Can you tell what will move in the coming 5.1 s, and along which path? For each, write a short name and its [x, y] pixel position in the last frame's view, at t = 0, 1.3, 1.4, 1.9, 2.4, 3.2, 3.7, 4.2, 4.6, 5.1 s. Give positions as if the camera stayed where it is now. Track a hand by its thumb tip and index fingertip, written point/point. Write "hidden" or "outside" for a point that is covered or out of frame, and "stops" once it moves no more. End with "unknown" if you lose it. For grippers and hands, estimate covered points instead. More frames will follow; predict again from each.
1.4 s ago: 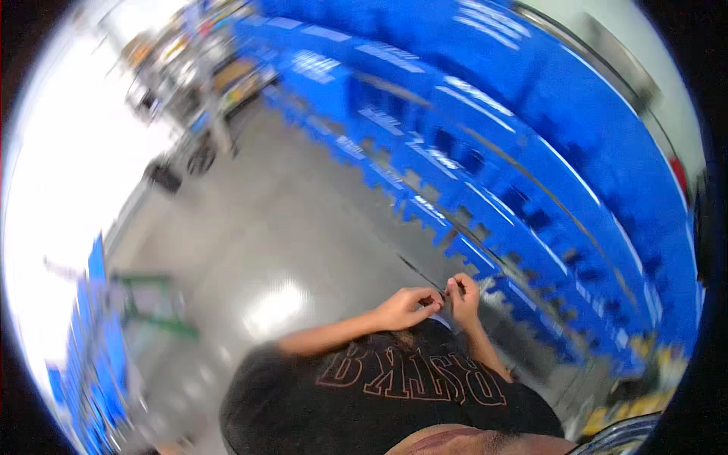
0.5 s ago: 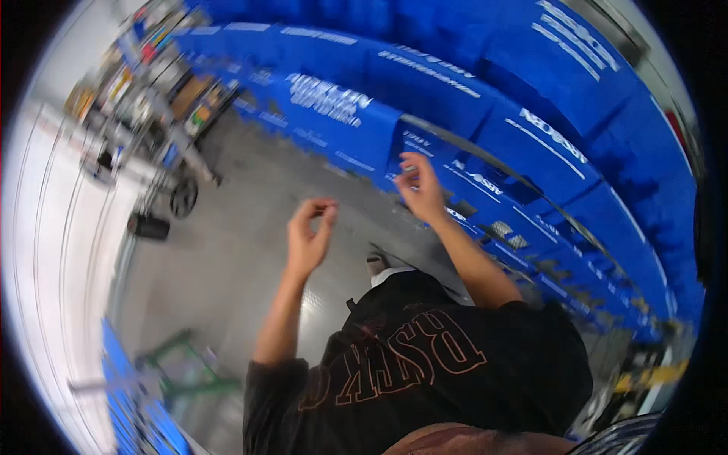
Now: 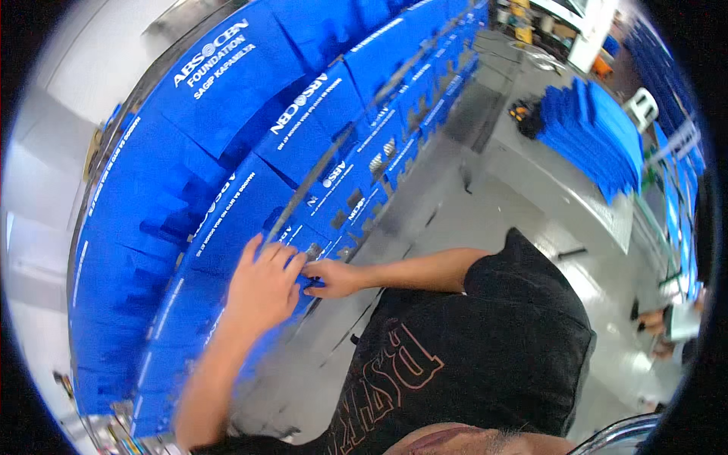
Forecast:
blue printed tote bag: [237, 332] [678, 288] [681, 271] [576, 58] [557, 45] outside outside outside outside [490, 1]
right hand: [309, 294]/[305, 281] [633, 319]/[632, 288] [637, 308]/[636, 275] [594, 114]/[587, 108] [589, 95]/[583, 90] outside outside outside outside [509, 12]/[507, 9]

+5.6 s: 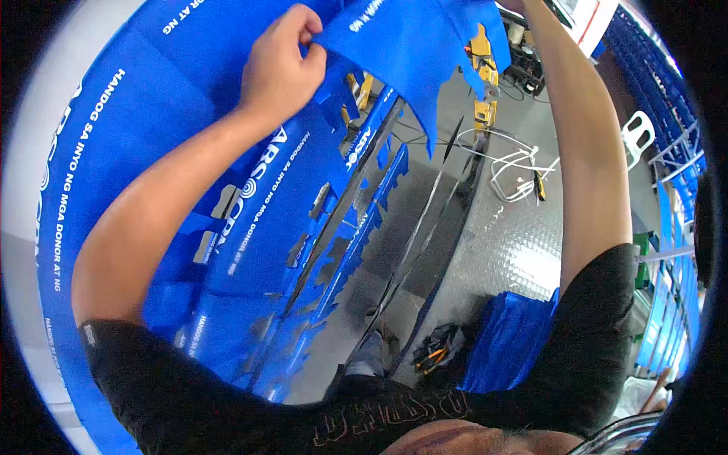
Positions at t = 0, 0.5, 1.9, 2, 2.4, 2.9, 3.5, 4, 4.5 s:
blue printed tote bag: [404, 34] [361, 36] [316, 71] [313, 74] [321, 74] [345, 75] [561, 426] [388, 131] [388, 131]
left hand: [316, 42]/[317, 25] [260, 60]/[257, 49] [261, 113]/[265, 110] [261, 113]/[265, 111] [269, 115]/[271, 115] [293, 120]/[293, 122] outside/[495, 452] unknown
right hand: outside outside [373, 78]/[387, 70] [370, 80]/[383, 74] [359, 120]/[370, 130] [414, 136]/[415, 122] outside outside outside

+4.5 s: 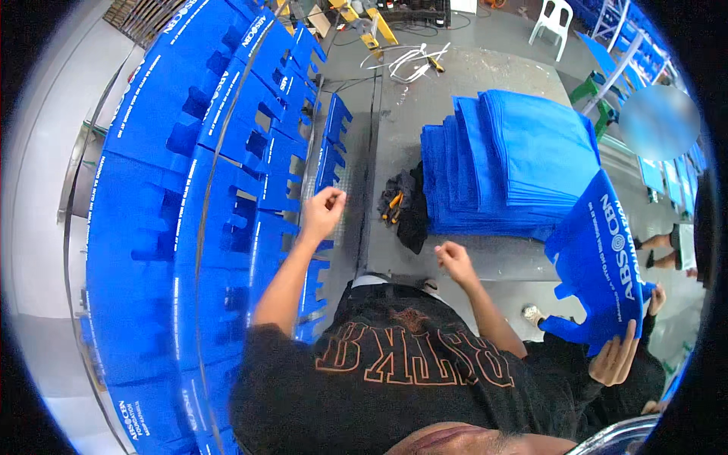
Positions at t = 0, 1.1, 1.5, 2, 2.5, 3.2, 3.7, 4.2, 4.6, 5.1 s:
blue printed tote bag: [598, 262] [628, 308] outside outside hidden outside outside hidden hidden hidden
left hand: [345, 194]/[342, 195] [600, 254]/[598, 254] [562, 400]/[570, 378] outside outside unknown
right hand: [435, 246]/[439, 257] [643, 366]/[640, 359] [593, 454]/[597, 434] outside outside unknown

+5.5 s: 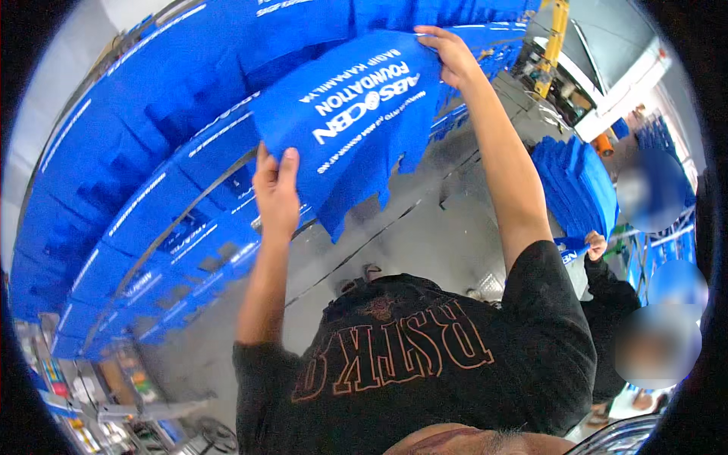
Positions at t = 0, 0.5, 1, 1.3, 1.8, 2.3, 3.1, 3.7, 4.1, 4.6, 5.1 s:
blue printed tote bag: [353, 119] [344, 112] [375, 146] [400, 177] [386, 168] [336, 124] [349, 212] [320, 226] [303, 222] [302, 222] [294, 227]
left hand: [291, 152]/[296, 142] [246, 124]/[256, 116] [376, 272]/[364, 247] [421, 296]/[413, 276] [398, 285]/[391, 261] [285, 161]/[286, 144] [296, 214]/[297, 210] [283, 228]/[285, 229] [273, 231]/[271, 230] [267, 236]/[265, 236] [261, 239]/[258, 238]
right hand: [418, 38]/[412, 29] [401, 12]/[397, 5] [548, 130]/[547, 120] [551, 179]/[552, 170] [546, 163]/[547, 156] [467, 82]/[465, 75] [361, 180]/[361, 180] [328, 201]/[327, 200] [312, 204]/[311, 202] [304, 211]/[305, 203] [297, 215]/[299, 214]

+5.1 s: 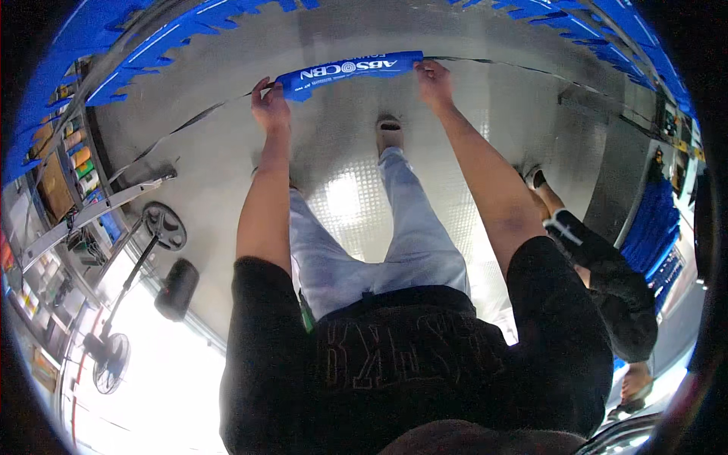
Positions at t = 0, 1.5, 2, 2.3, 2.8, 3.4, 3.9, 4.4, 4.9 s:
blue printed tote bag: [347, 72] [203, 74] [177, 152] stops
left hand: [278, 84]/[268, 78] [347, 237]/[337, 240] [155, 105]/[152, 97] unknown
right hand: [411, 64]/[414, 64] [196, 83]/[202, 76] [464, 97]/[463, 99] [570, 53]/[570, 60] [610, 70]/[605, 70] unknown

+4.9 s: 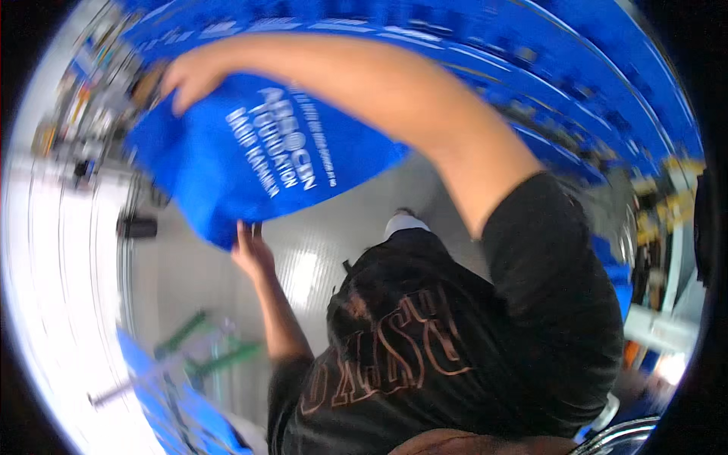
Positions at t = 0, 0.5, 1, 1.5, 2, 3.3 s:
blue printed tote bag: [262, 148] [189, 136] [190, 116] [204, 115] [182, 110] [184, 115]
left hand: [240, 217]/[234, 209] [134, 146]/[133, 145] [151, 139]/[156, 139] [178, 114]/[181, 115] [163, 125]/[162, 124] [168, 119]/[170, 121]
right hand: [186, 103]/[179, 91] [185, 71]/[186, 70] [199, 74]/[202, 75] [221, 89]/[228, 91] [213, 111]/[218, 107] [210, 103]/[214, 105]

